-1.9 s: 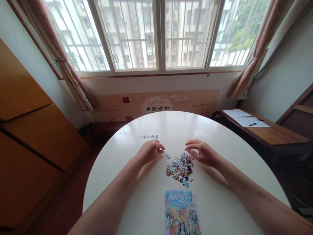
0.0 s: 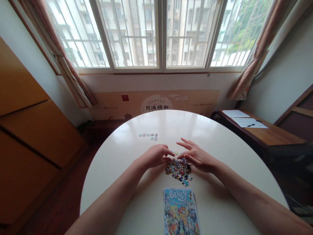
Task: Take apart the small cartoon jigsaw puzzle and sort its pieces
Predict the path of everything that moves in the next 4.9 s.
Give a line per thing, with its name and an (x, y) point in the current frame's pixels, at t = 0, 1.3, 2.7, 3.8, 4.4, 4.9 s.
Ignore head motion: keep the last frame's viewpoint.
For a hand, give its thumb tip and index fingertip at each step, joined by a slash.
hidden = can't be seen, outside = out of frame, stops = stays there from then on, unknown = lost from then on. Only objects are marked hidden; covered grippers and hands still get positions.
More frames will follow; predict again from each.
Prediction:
small pale blue jigsaw piece: (174, 159) (175, 158) (143, 142) (143, 141) (147, 139) (147, 139)
left hand: (170, 161)/(175, 159) (171, 161)/(175, 160) (140, 142)/(141, 141) (140, 140)/(142, 141) (142, 142)/(146, 142) (143, 146)/(147, 143)
right hand: (183, 158)/(177, 160) (182, 157)/(180, 160) (187, 150)/(184, 153) stops

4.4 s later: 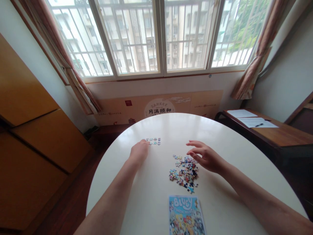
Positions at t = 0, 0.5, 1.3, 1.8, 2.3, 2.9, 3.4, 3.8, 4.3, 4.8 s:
small bright blue jigsaw piece: (191, 189) (191, 189) (191, 189) (191, 189) (191, 189) (191, 189) (191, 189) (192, 188) (195, 193) (199, 195)
small orange patterned jigsaw piece: hidden hidden hidden hidden hidden hidden (174, 170) (175, 172) (167, 162) (167, 161)
left hand: (146, 147)/(149, 147) (146, 150)/(150, 148) (144, 149)/(149, 144) (143, 149)/(150, 144) (163, 156)/(163, 157) (174, 179)/(175, 177) (174, 177)/(176, 176) (175, 176)/(176, 176) (168, 161)/(168, 161) (165, 160)/(165, 161)
right hand: (191, 154)/(188, 157) (191, 154)/(188, 157) (191, 154)/(189, 156) (192, 154)/(189, 156) (190, 158)/(188, 160) (190, 157)/(188, 160) (192, 169)/(189, 170) (196, 189)/(190, 191) (201, 192)/(197, 196) (205, 196)/(198, 195)

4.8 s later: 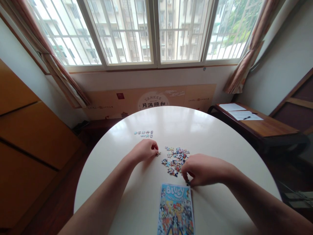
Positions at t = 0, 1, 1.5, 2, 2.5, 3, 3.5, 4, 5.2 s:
small dark multicolored jigsaw piece: hidden (176, 174) (176, 177) (167, 178) (149, 156) (137, 142) (137, 138) stops
small bright blue jigsaw piece: (188, 183) (182, 162) hidden hidden hidden hidden hidden hidden hidden
left hand: (157, 153)/(157, 153) (160, 159)/(152, 162) (171, 175)/(162, 170) (167, 173)/(156, 169) (144, 153)/(137, 156) (134, 142)/(138, 141) (136, 139)/(136, 140) (136, 137)/(137, 138) (134, 137)/(135, 137)
right hand: (194, 184)/(187, 184) (182, 167)/(181, 168) (184, 178)/(179, 182) (183, 171)/(171, 176) (185, 158)/(177, 161) (185, 153)/(177, 154) stops

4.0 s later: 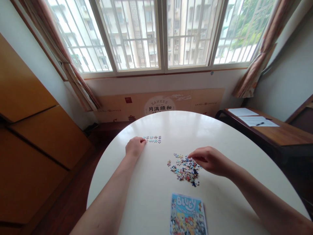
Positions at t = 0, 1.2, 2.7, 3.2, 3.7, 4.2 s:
small light-colored jigsaw piece: (176, 155) (176, 155) (176, 159) (155, 152) (141, 144) (143, 142)
left hand: (145, 142)/(145, 142) (143, 141)/(143, 141) (167, 158)/(178, 163) (146, 152)/(153, 153) (137, 146)/(140, 144) (140, 142)/(141, 143)

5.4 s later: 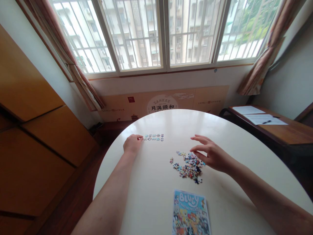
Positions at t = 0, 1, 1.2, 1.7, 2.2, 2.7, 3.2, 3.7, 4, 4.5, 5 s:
small dark reddish jigsaw piece: hidden hidden hidden (194, 153) (191, 148) (177, 145) (142, 144) (143, 144) (144, 143) stops
left hand: (142, 139)/(142, 138) (172, 151)/(177, 150) (172, 152)/(177, 151) (170, 153)/(180, 154) (191, 153)/(189, 153) (174, 144)/(176, 143) (142, 143)/(140, 143) (139, 139)/(136, 135) (140, 140)/(136, 136) stops
right hand: (196, 153)/(191, 154) (197, 153)/(193, 153) (196, 155)/(193, 154) (195, 152)/(195, 153) (192, 148)/(192, 150) (193, 152)/(191, 153) (199, 142)/(198, 143) stops

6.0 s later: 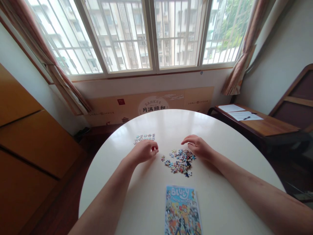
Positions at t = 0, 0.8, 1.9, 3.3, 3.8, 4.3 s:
left hand: (156, 150)/(155, 153) (164, 153)/(155, 156) (167, 155)/(173, 155) (164, 155)/(176, 155) (165, 156)/(177, 157) (171, 158)/(183, 162)
right hand: (190, 145)/(182, 146) (188, 147)/(181, 149) (183, 152)/(178, 153) (188, 147)/(182, 149) (189, 151)/(183, 154) (192, 150)/(185, 154)

